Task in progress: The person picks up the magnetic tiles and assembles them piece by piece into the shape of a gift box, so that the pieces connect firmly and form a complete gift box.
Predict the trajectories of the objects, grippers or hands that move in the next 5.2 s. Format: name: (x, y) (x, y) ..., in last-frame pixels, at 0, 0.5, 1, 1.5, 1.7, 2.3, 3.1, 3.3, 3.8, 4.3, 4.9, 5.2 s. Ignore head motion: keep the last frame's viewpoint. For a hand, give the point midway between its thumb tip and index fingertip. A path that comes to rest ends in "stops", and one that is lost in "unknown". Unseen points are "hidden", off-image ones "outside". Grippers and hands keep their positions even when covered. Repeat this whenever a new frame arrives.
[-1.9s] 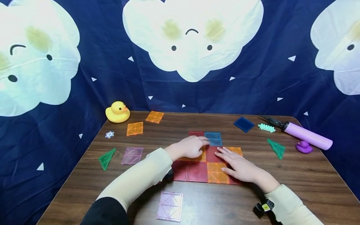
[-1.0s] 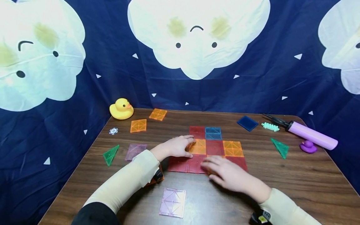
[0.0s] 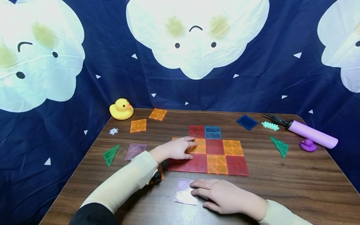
light purple square magnetic tile: (187, 192) (196, 184) stops
orange square magnetic tile: (156, 178) (156, 178) (156, 178) (151, 187) (162, 202) (199, 216) (228, 196) (225, 187) (218, 185) stops
left hand: (191, 151) (191, 151) (191, 151) (191, 151) (192, 153) (192, 155) (192, 155) (192, 155) (192, 155) (192, 155) (187, 154) (193, 163)
right hand: (191, 200) (195, 193) (162, 193) (160, 200) (172, 213) outside (234, 214) (230, 207) (222, 204) (220, 199) (240, 153) (240, 150)

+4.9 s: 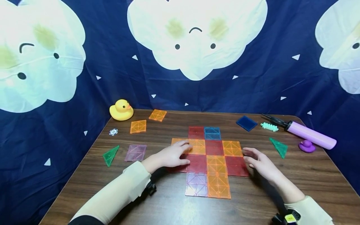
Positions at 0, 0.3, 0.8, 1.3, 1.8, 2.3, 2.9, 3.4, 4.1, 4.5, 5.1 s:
light purple square magnetic tile: (196, 184) (196, 184) (196, 184) (196, 184) (196, 184) (203, 190) hidden hidden hidden hidden (197, 170)
orange square magnetic tile: (219, 186) (219, 186) (219, 186) (219, 186) (219, 186) (219, 186) (219, 185) (222, 178) (221, 171) stops
left hand: (187, 155) (192, 164) (195, 167) unknown
right hand: (239, 154) (239, 151) (240, 148) (230, 144) (225, 143) stops

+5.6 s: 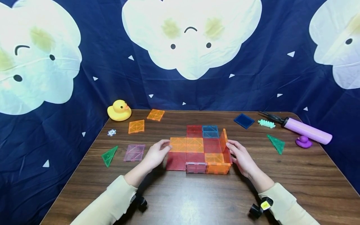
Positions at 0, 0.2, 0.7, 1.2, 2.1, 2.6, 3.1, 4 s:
light purple square magnetic tile: (196, 167) (196, 167) (196, 167) (196, 167) (196, 167) (196, 167) (200, 167) (180, 153)
orange square magnetic tile: (218, 168) (218, 168) (218, 168) (218, 168) (218, 168) (218, 168) (218, 168) (193, 165)
left hand: (167, 145) (164, 144) (162, 142) (165, 140) (180, 143) (183, 144) (194, 165) (172, 143)
right hand: (222, 142) (222, 142) (222, 142) (222, 142) (222, 142) (222, 142) (224, 133) (223, 144)

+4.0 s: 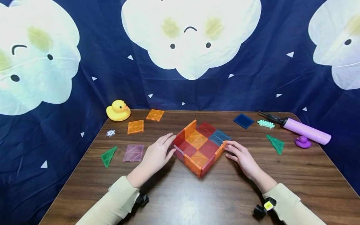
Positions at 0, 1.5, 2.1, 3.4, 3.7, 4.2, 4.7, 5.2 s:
multicolored magnetic tile box assembly: (199, 149) (191, 148) (193, 146) (198, 147) stops
light purple square magnetic tile: (179, 154) (170, 135) (184, 126) (203, 128) stops
orange square magnetic tile: (192, 166) (171, 154) (174, 135) (186, 129) stops
left hand: (172, 144) (168, 154) (165, 138) (174, 127) stops
right hand: (222, 144) (211, 142) (218, 162) (204, 183) (206, 183) (208, 174) (206, 160) (206, 158)

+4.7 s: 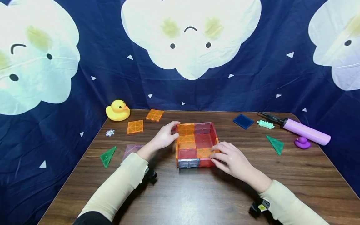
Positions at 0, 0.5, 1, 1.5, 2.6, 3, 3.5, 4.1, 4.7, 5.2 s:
multicolored magnetic tile box assembly: (196, 146) (196, 146) (198, 148) (201, 153) (203, 155) stops
light purple square magnetic tile: (202, 128) (203, 128) (205, 131) (209, 135) (210, 136) (211, 136) hidden hidden hidden hidden
orange square magnetic tile: (186, 129) (186, 129) (189, 131) (191, 135) (193, 136) (193, 136) (189, 136) hidden hidden hidden
dark blue square magnetic tile: (243, 121) (243, 121) (243, 121) (243, 121) (238, 122) (232, 118) (202, 129) (191, 138) stops
left hand: (174, 128) (173, 128) (176, 131) (179, 135) (180, 136) (180, 136) (179, 137) (179, 138) (180, 138) (174, 140)
right hand: (206, 161) (206, 159) (207, 163) (229, 120) (234, 121) (225, 119) (195, 132) (184, 141) (183, 141) (187, 140)

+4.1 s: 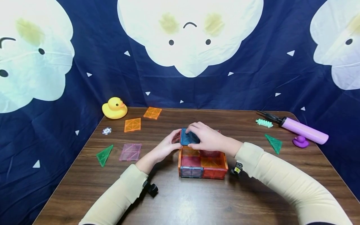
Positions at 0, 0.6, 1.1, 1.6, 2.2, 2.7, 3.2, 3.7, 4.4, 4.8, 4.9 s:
light purple square magnetic tile: (130, 152) (130, 152) (130, 152) (132, 151) (134, 150) (151, 137) (201, 133) (214, 137) (213, 139) stops
left hand: (178, 137) (178, 137) (172, 139) (136, 148) (128, 154) (148, 140) (196, 136) (211, 140) (210, 142) (194, 127) (183, 125)
right hand: (182, 140) (181, 141) (186, 139) (201, 133) (214, 134) (215, 134) (215, 136) stops

